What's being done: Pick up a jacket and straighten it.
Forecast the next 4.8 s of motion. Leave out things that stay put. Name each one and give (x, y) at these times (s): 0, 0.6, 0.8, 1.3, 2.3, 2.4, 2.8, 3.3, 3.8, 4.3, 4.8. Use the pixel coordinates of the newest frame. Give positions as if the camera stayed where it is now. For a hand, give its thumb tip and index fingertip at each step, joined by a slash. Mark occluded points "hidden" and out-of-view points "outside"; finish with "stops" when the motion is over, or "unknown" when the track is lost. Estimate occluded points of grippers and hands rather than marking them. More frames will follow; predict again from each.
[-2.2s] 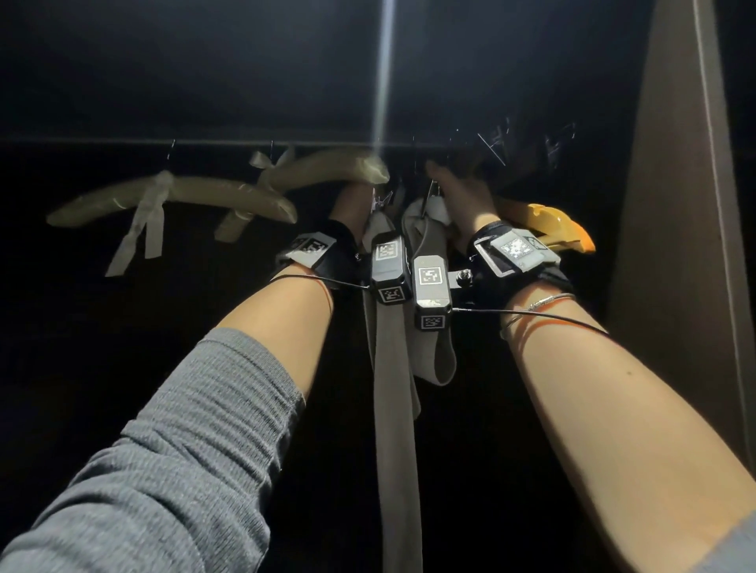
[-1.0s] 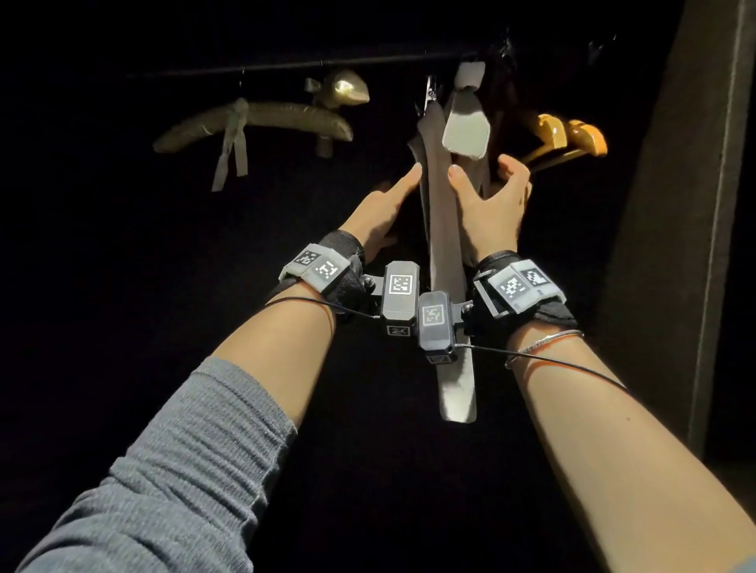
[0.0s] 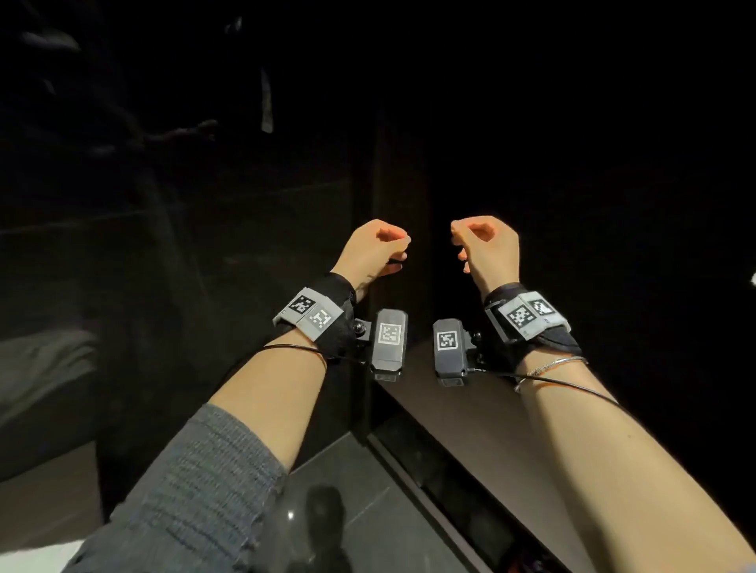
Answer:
grey robe-style jacket with white lining: hidden (327, 400) (327, 400) (327, 400) (327, 400) (530, 388) (507, 410) (482, 413) (496, 449) (456, 451) (415, 424)
left hand: (407, 241)/(407, 238) (390, 251)/(387, 244) (400, 257)/(399, 250) (409, 245)/(411, 237) (456, 302)/(457, 303) (457, 309)/(454, 303) (448, 327)/(407, 318) (321, 334)/(322, 336) (409, 327)/(412, 343) (395, 315)/(414, 335) (328, 336)/(326, 337)
right hand: (454, 223)/(452, 227) (423, 234)/(423, 238) (436, 237)/(435, 240) (454, 239)/(453, 240) (522, 316)/(529, 308) (526, 310)/(567, 290) (578, 300)/(568, 288) (646, 273)/(633, 268) (590, 296)/(567, 303) (440, 378)/(449, 388) (437, 384)/(439, 394)

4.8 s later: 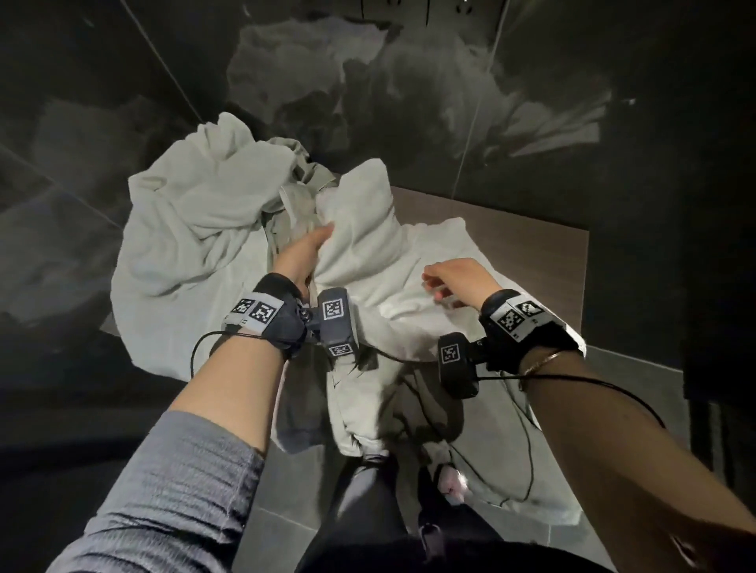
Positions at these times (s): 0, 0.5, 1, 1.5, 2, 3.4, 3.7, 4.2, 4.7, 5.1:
grey robe-style jacket with white lining: (408, 319) (438, 305) (469, 301) (490, 294) (522, 306) (567, 248) (631, 252) (730, 433) outside outside
left hand: (341, 220)/(340, 238) (437, 346)/(423, 352) (417, 222)/(427, 246) (447, 188)/(439, 195) (538, 294)/(521, 292) (443, 117)/(440, 118) (547, 41)/(549, 63) (705, 364)/(752, 266) outside outside
right hand: (427, 275)/(428, 282) (424, 302)/(443, 277) (510, 248)/(522, 252) (573, 222)/(581, 212) (484, 241)/(513, 221) outside outside outside outside outside

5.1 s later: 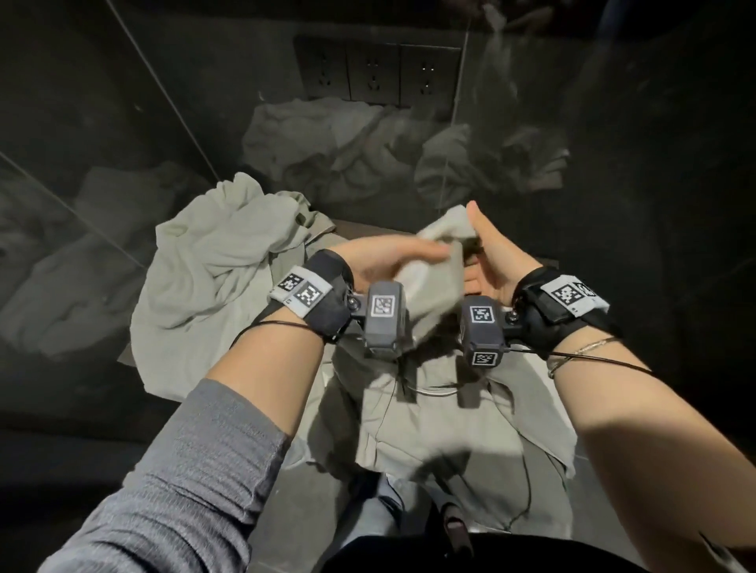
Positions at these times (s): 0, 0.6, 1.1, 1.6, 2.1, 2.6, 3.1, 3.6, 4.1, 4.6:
grey robe-style jacket with white lining: (443, 366) (455, 321) (472, 291) (483, 219) (500, 230) (518, 253) (518, 263) (489, 321) (594, 235) (614, 183)
left hand: (447, 257)/(453, 278) (396, 231)/(414, 204) (509, 219)/(487, 231) (498, 151)/(470, 164) (435, 181)/(424, 176) (472, 210)/(455, 213) (478, 106)/(490, 129) (566, 144)/(561, 155) (537, 289)/(514, 277) (503, 111)/(487, 141)
right hand: (457, 211)/(438, 264) (466, 238)/(475, 251) (525, 245)/(525, 237) (601, 112)/(607, 102) (668, 62)/(641, 41) (698, 95)/(668, 71) (684, 148)/(657, 142) (501, 217)/(510, 187) outside outside

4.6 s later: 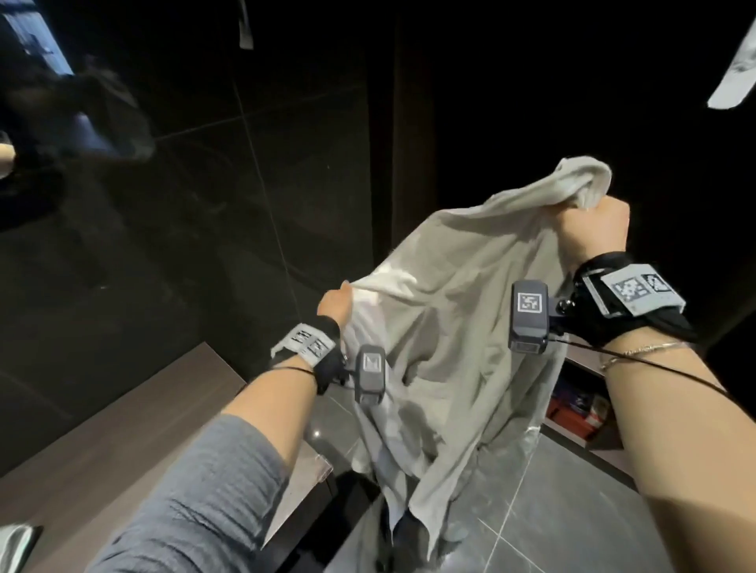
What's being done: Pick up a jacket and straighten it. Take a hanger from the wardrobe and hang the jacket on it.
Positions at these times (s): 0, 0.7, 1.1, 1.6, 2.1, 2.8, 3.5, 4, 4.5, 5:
grey robe-style jacket with white lining: (455, 337) (419, 194) (446, 138) (524, 99) (535, 87) (530, 104) (514, 110) (537, 145) (521, 172) (499, 194)
cream padded satin hanger: hidden hidden hidden hidden hidden outside outside outside (601, 22) (558, 64)
left hand: (352, 280)/(349, 301) (391, 56)/(399, 85) (430, 11)/(458, 30) outside outside outside outside (538, 24)/(535, 31) (516, 74)/(528, 69) (496, 112)/(506, 115)
right hand: (557, 211)/(569, 217) (511, 20)/(506, 44) outside outside (563, 8)/(574, 17) (560, 24)/(570, 32) outside outside outside/(635, 16) (571, 65)/(579, 71)

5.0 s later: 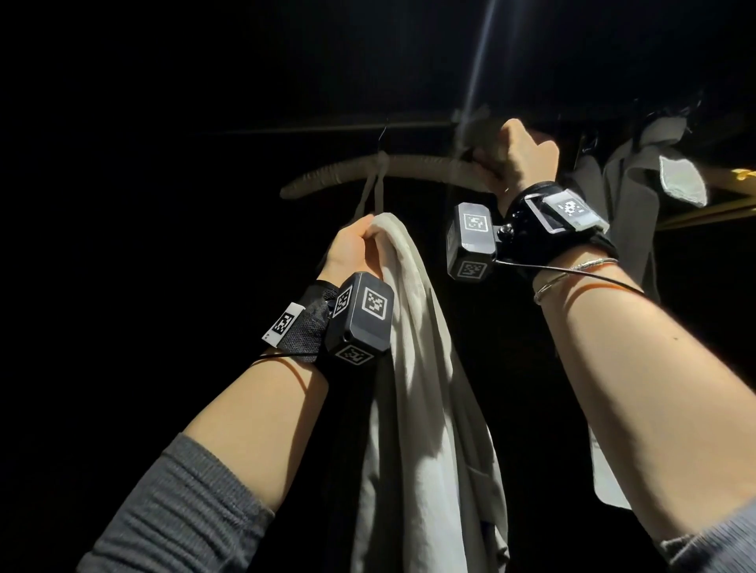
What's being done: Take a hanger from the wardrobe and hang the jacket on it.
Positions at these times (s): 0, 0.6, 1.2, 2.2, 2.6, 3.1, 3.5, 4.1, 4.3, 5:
grey robe-style jacket with white lining: (425, 408) (388, 407) (359, 432) (354, 472) (377, 430) (370, 426) (365, 423) (384, 413) (382, 405) (366, 394)
cream padded satin hanger: (482, 136) (465, 157) (415, 231) (339, 298) (409, 290) (427, 319) (408, 354) (431, 310) (420, 298) (351, 286)
left hand: (378, 223)/(403, 242) (345, 225)/(350, 233) (331, 247)/(339, 275) (337, 277)/(345, 267) (369, 275)/(373, 287) unknown
right hand: (495, 134)/(505, 142) (436, 202)/(477, 190) (433, 274)/(431, 272) (346, 327)/(342, 328) (435, 284)/(404, 321) (439, 308)/(437, 335) (409, 353)/(443, 364) (431, 311)/(430, 329) (416, 297)/(423, 320) (453, 272)/(450, 256)

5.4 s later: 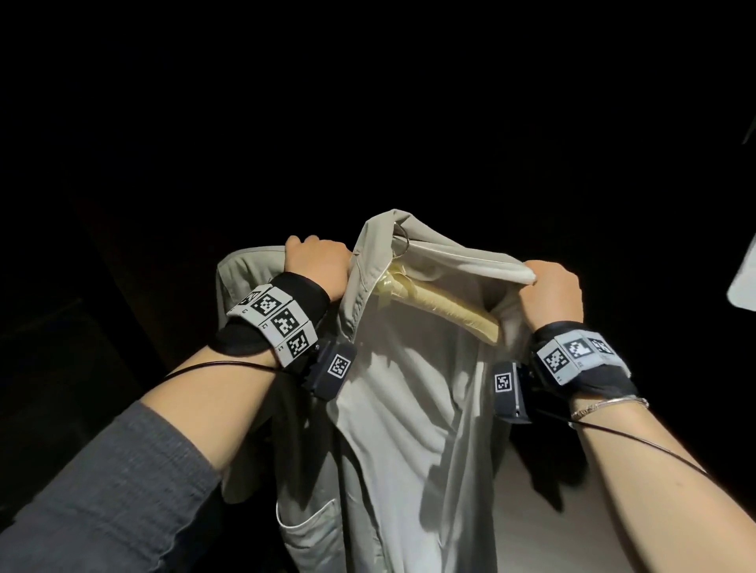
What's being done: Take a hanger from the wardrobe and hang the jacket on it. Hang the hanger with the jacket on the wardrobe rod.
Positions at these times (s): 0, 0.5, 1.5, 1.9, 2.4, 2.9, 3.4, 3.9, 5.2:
grey robe-style jacket with white lining: (396, 402) (410, 400) (461, 388) (524, 356) (576, 288) (613, 214) (635, 180) (625, 195) (604, 346)
cream padded satin hanger: (398, 284) (404, 262) (455, 235) (516, 198) (605, 65) outside outside outside (627, 47)
left hand: (341, 262)/(339, 259) (344, 258)/(343, 255) (428, 195)/(429, 182) (502, 156)/(497, 162) (553, 88)/(528, 93) (670, 43)/(667, 51) outside (665, 9)/(677, 9) (520, 290)/(522, 274)
right hand: (534, 283)/(520, 291) (484, 239)/(476, 256) (531, 283)/(556, 292) (614, 249)/(637, 246) (712, 132)/outside (732, 43)/outside outside outside (650, 55)/(619, 64)

